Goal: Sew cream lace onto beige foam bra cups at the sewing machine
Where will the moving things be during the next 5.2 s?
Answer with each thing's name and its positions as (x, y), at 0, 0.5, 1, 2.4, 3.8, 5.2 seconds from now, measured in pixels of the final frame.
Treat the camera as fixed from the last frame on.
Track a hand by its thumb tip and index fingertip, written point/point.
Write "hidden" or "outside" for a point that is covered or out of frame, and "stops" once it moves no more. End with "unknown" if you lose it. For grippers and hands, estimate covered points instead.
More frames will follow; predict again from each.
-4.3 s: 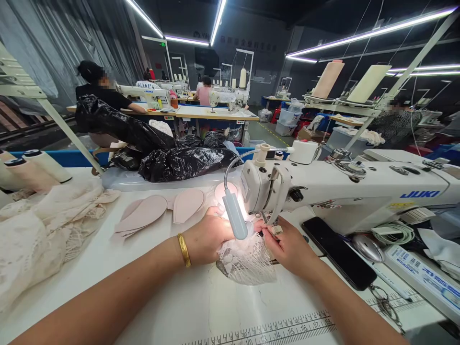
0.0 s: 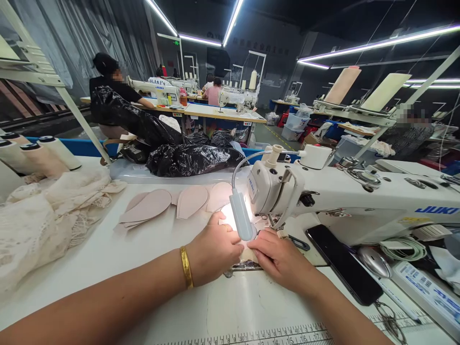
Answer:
lace-covered foam bra cup: (241, 240) (232, 220) (231, 218) (223, 210) (216, 230) (221, 212)
left hand: (234, 249)/(229, 255) (233, 231)/(230, 239) (231, 256)/(228, 252) (235, 239)/(235, 237) (210, 271)/(222, 279) (227, 238)/(236, 249)
right hand: (259, 249)/(249, 253) (259, 239)/(257, 248) (265, 233)/(263, 230) stops

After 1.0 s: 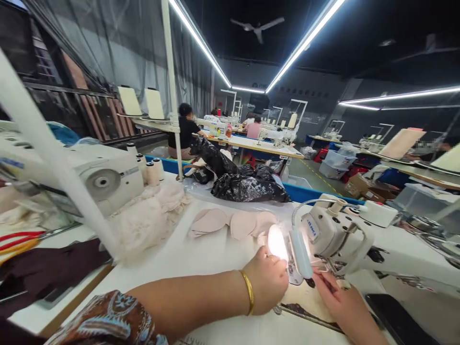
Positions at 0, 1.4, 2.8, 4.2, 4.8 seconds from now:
lace-covered foam bra cup: (277, 247) (272, 238) (265, 255) (271, 239) (268, 268)
left hand: (277, 287)/(274, 281) (282, 270)/(283, 268) (261, 293)/(270, 307) (275, 266)/(286, 280) (253, 297)/(258, 311)
right hand: (312, 275)/(307, 272) (315, 274)/(304, 267) (315, 273)/(307, 271) (316, 274)/(305, 269) (292, 302)/(276, 275)

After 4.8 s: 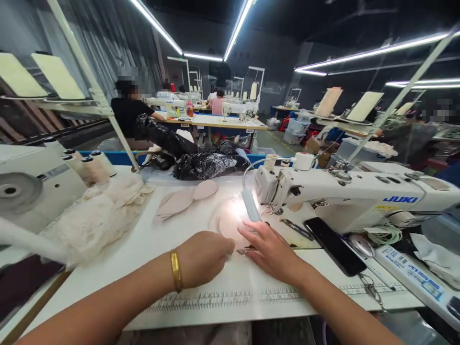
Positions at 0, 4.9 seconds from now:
left hand: (219, 251)/(224, 259) (103, 177)/(96, 172)

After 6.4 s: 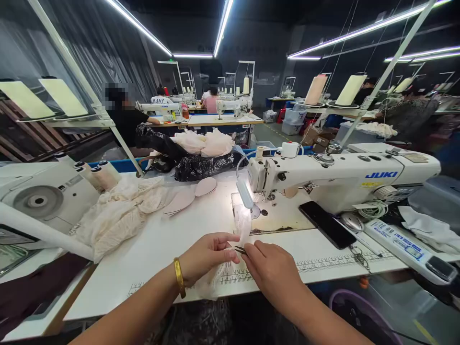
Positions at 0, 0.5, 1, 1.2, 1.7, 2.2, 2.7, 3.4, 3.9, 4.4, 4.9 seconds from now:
cream lace piece with scalloped edge: (243, 230) (242, 233) (241, 252) (245, 273) (236, 271) (235, 265) (231, 267) (231, 264) (231, 265) (231, 260) (230, 261)
cream lace piece: (210, 276) (168, 236) stops
metal thread snips: (239, 250) (287, 238) (285, 230) stops
thick stack of beige foam cups: (180, 200) (180, 200) (180, 200) (180, 200) (180, 200) (183, 198) (171, 196) stops
thin stack of beige foam cups: (206, 187) (206, 187) (206, 187) (206, 187) (206, 187) (206, 187) (206, 187) (220, 194) (215, 190) (216, 191) (219, 191)
left hand: (241, 253)/(241, 240) (188, 220)/(196, 205) (245, 240)/(239, 250) (243, 230)/(236, 241) (234, 228)/(221, 240) (195, 211)/(192, 204) (175, 204)/(187, 199) (218, 195)/(214, 191) (215, 193)/(213, 187) (214, 191)/(211, 186) (209, 180)/(211, 183)
right hand: (248, 250)/(248, 257) (282, 242)/(280, 236) (251, 239)/(248, 232) (252, 230)/(249, 232) (244, 241)/(246, 247) (247, 225)/(248, 233) (244, 229)/(243, 236) (245, 231)/(243, 237) (245, 230)/(243, 236) (246, 230)/(244, 233) (247, 229)/(246, 233)

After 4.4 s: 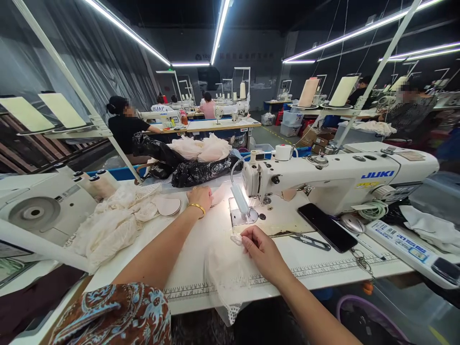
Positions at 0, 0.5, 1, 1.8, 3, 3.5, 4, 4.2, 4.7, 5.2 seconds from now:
cream lace piece with scalloped edge: (229, 268) (228, 269) (236, 280) (232, 235) (242, 237) (244, 231) (246, 230) (247, 230) (240, 229) (233, 255)
beige foam bra cup: hidden (199, 197) (224, 255) (230, 231) (239, 229) (242, 224) (242, 223) (243, 223) (239, 224) (235, 260)
left hand: (212, 196)/(209, 191) (206, 186)/(209, 189) (217, 242)/(218, 244) (222, 241)/(225, 245) (240, 229)/(238, 237) (243, 222)/(242, 230) (245, 219)/(246, 224) (245, 218)/(245, 222) (235, 228)/(241, 228) (218, 238)/(222, 237)
right hand: (243, 236)/(242, 239) (244, 235)/(243, 239) (242, 238)/(244, 235) (244, 232)/(242, 239) (258, 234)/(249, 239) (258, 226)/(247, 225) (259, 223)/(250, 224) (259, 224)/(251, 225) (248, 223)/(248, 221) (244, 263)/(248, 242)

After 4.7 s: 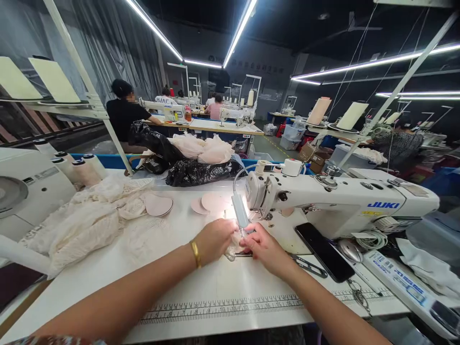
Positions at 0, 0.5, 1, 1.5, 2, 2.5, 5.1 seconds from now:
cream lace piece with scalloped edge: (234, 241) (222, 273) (225, 272) (230, 271) (240, 302) (244, 274) (250, 239)
beige foam bra cup: (234, 236) (227, 280) (234, 278) (239, 275) (249, 281) (242, 244) (243, 226)
left hand: (229, 239)/(236, 241) (210, 251)/(215, 250) (218, 251)/(226, 247) (224, 250)/(231, 246) (240, 304)/(243, 304) (225, 258)/(231, 264) (239, 237)/(240, 243)
right hand: (245, 236)/(244, 234) (238, 286)/(243, 260) (250, 281)/(256, 252) (249, 278)/(258, 251) (257, 263)/(250, 253) (256, 238)/(245, 242) (263, 230)/(255, 229)

